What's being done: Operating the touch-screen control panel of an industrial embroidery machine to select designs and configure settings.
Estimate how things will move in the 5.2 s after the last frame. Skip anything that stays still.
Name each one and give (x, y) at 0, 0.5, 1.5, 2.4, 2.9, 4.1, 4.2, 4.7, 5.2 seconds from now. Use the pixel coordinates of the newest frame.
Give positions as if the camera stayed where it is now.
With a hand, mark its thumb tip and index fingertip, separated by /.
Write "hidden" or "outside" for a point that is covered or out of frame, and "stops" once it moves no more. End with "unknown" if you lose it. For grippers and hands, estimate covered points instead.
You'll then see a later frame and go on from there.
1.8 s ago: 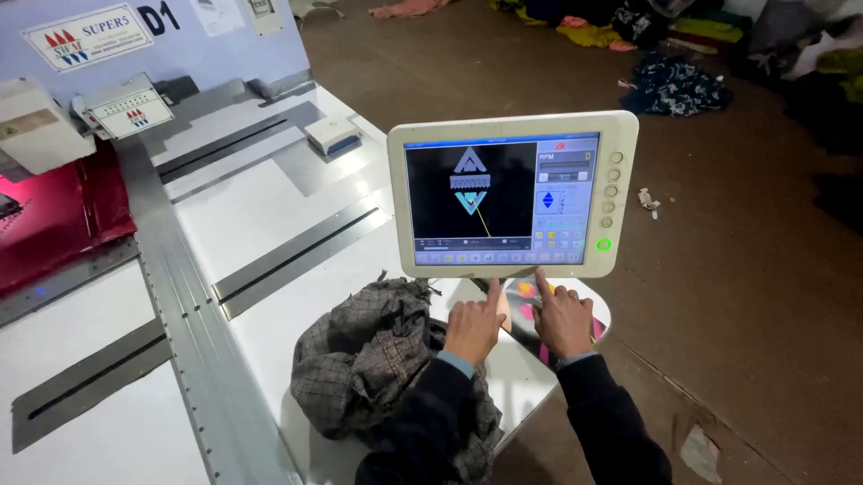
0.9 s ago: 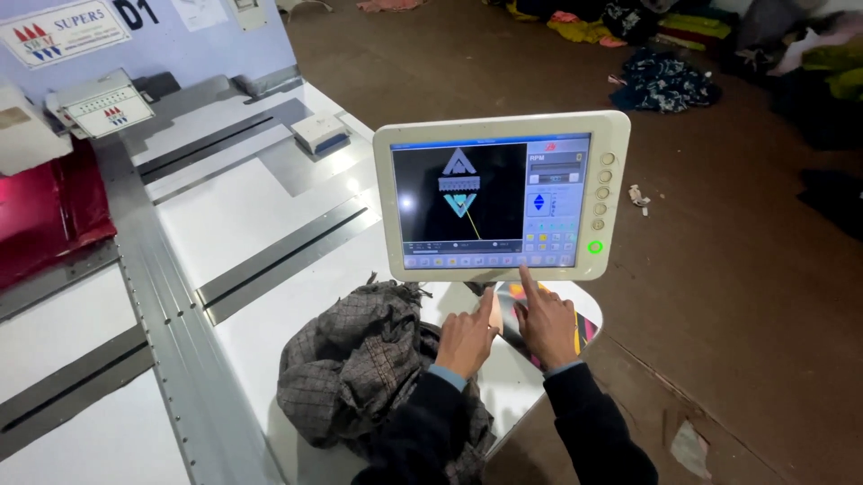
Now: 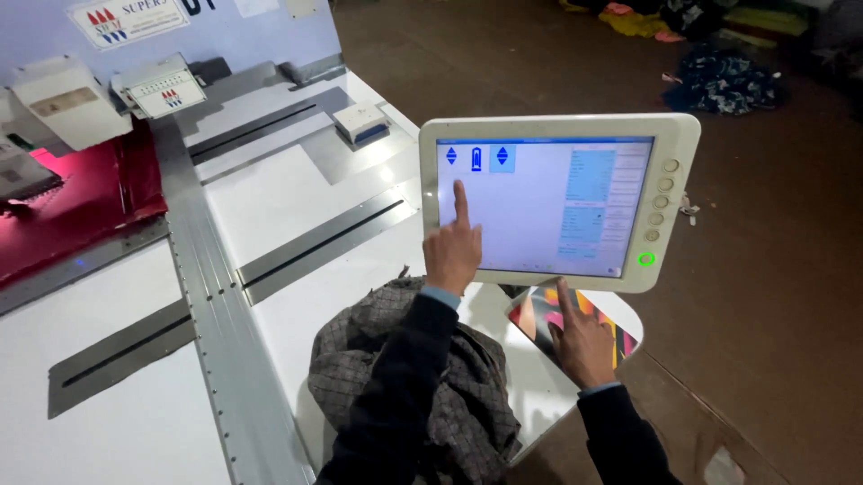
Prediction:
left hand: (480, 229)/(457, 183) (460, 211)/(445, 164) (462, 237)/(446, 195) (457, 244)/(442, 204) (452, 251)/(436, 210) (451, 257)/(438, 216) (450, 258)/(437, 216) (449, 280)/(442, 271) (443, 283)/(445, 262)
right hand: (553, 326)/(559, 282) (551, 329)/(558, 281) (553, 321)/(559, 277) (596, 295)/(602, 275) (589, 304)/(592, 274) (566, 309)/(564, 271) (566, 308)/(564, 272) (558, 315)/(554, 281) (555, 318)/(552, 280)

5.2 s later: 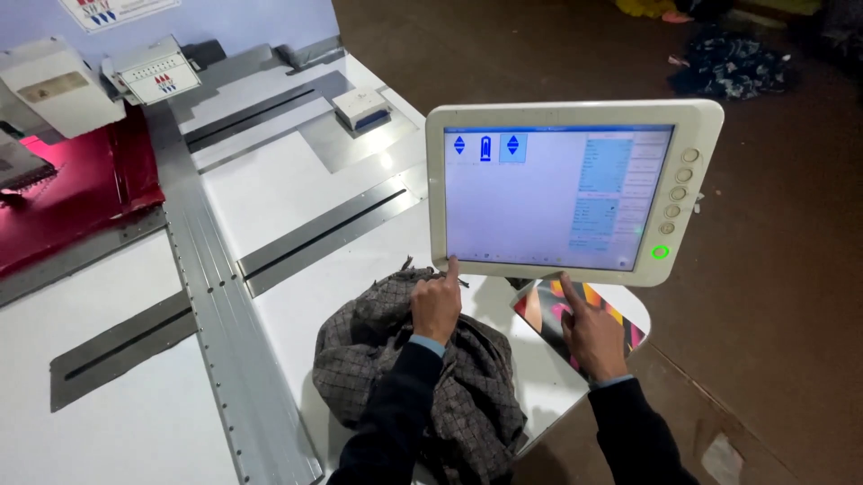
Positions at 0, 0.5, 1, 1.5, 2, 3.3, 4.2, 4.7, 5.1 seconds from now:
left hand: (450, 278)/(451, 256) (453, 279)/(453, 255) (464, 277)/(467, 255) (479, 291)/(482, 269) (486, 304)/(490, 284) (488, 302)/(494, 278) (489, 302)/(497, 271) stops
right hand: (566, 315)/(562, 276) (563, 312)/(562, 276) (561, 311)/(560, 275) (540, 307)/(544, 268) (505, 266)/(507, 213) (505, 259)/(506, 213) (536, 262)/(540, 241) (536, 274)/(538, 231) (534, 280)/(530, 239)

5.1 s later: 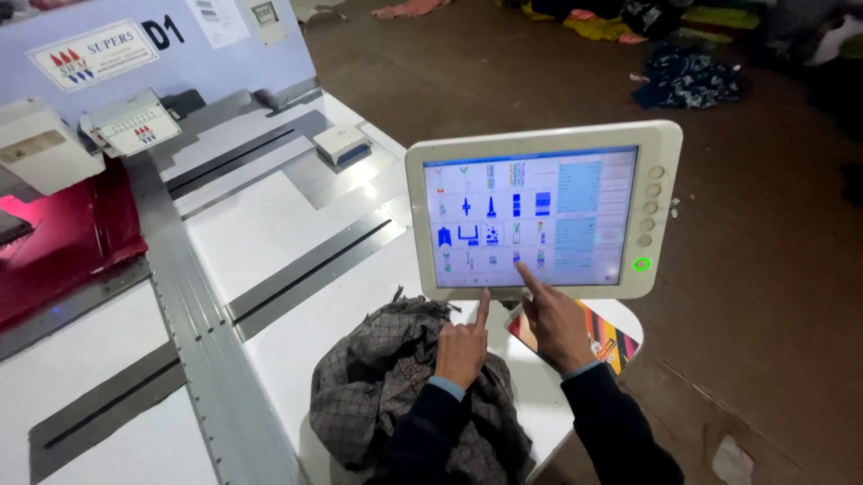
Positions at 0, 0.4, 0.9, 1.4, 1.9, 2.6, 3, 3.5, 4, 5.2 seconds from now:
right hand: (525, 303)/(517, 263) (526, 298)/(527, 250) (518, 281)/(520, 234) (519, 235)/(525, 185) (516, 233)/(520, 187) (506, 268)/(508, 232) (519, 268)/(524, 238) (564, 276)/(563, 266) (503, 323)/(482, 291) (508, 326)/(483, 288)

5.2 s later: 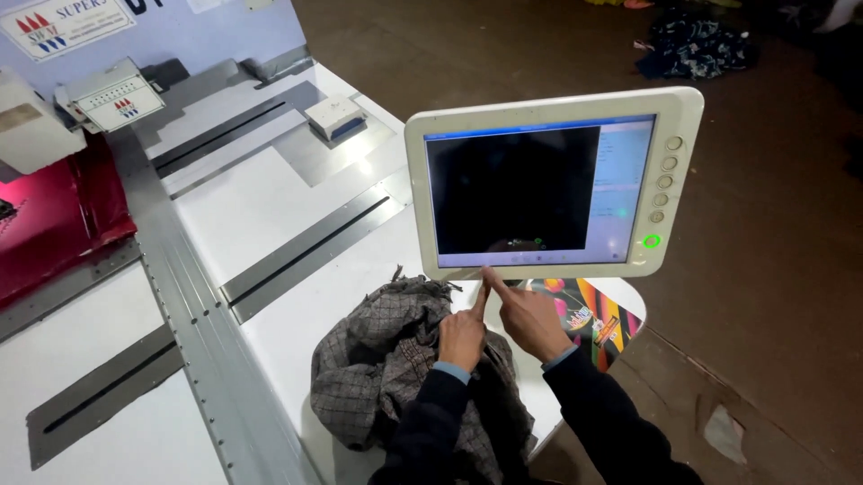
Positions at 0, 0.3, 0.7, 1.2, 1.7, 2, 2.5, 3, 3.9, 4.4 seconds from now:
right hand: (510, 307)/(485, 268) (518, 307)/(501, 277) (522, 308)/(506, 280) (524, 309)/(509, 276) (524, 310)/(504, 276) (525, 311)/(508, 275) (537, 310)/(520, 275) (539, 306)/(525, 265) (552, 302)/(544, 273) (556, 306)/(548, 273)

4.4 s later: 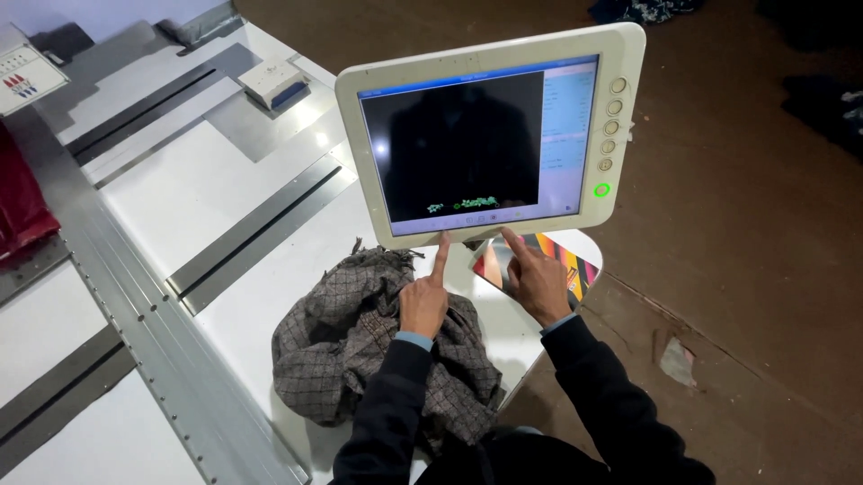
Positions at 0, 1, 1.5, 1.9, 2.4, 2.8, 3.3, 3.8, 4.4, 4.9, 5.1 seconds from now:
right hand: (513, 264)/(502, 232) (516, 260)/(505, 231) (538, 258)/(536, 227) (569, 246)/(572, 217) (552, 252)/(549, 221) (544, 254)/(543, 225) (495, 270)/(472, 232) (479, 277)/(455, 232) (487, 278)/(466, 241) (486, 283)/(466, 242) (485, 285)/(466, 243)

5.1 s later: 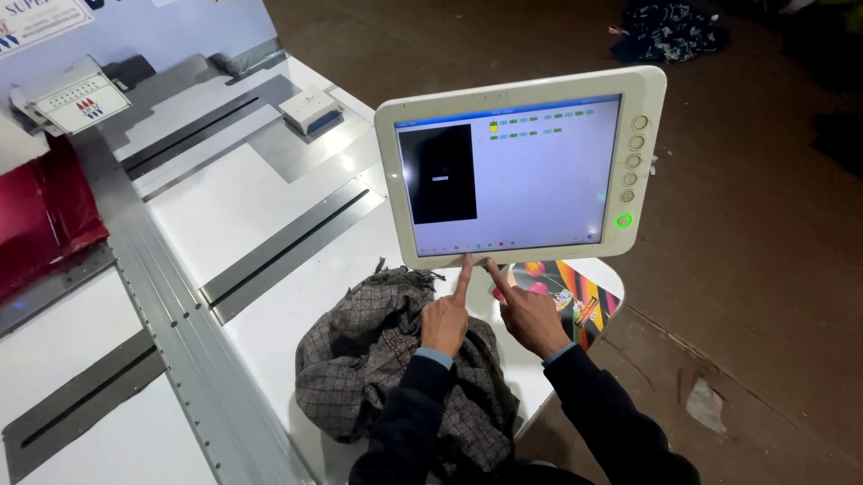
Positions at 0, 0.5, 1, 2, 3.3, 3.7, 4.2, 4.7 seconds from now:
left hand: (450, 305)/(466, 256) (450, 304)/(466, 256) (447, 301)/(465, 256) (437, 298)/(423, 259) (430, 302)/(428, 259) stops
right hand: (505, 309)/(488, 266) (498, 301)/(483, 263) (499, 307)/(483, 264) (498, 311)/(483, 264) (471, 295)/(455, 257) (476, 299)/(458, 260) stops

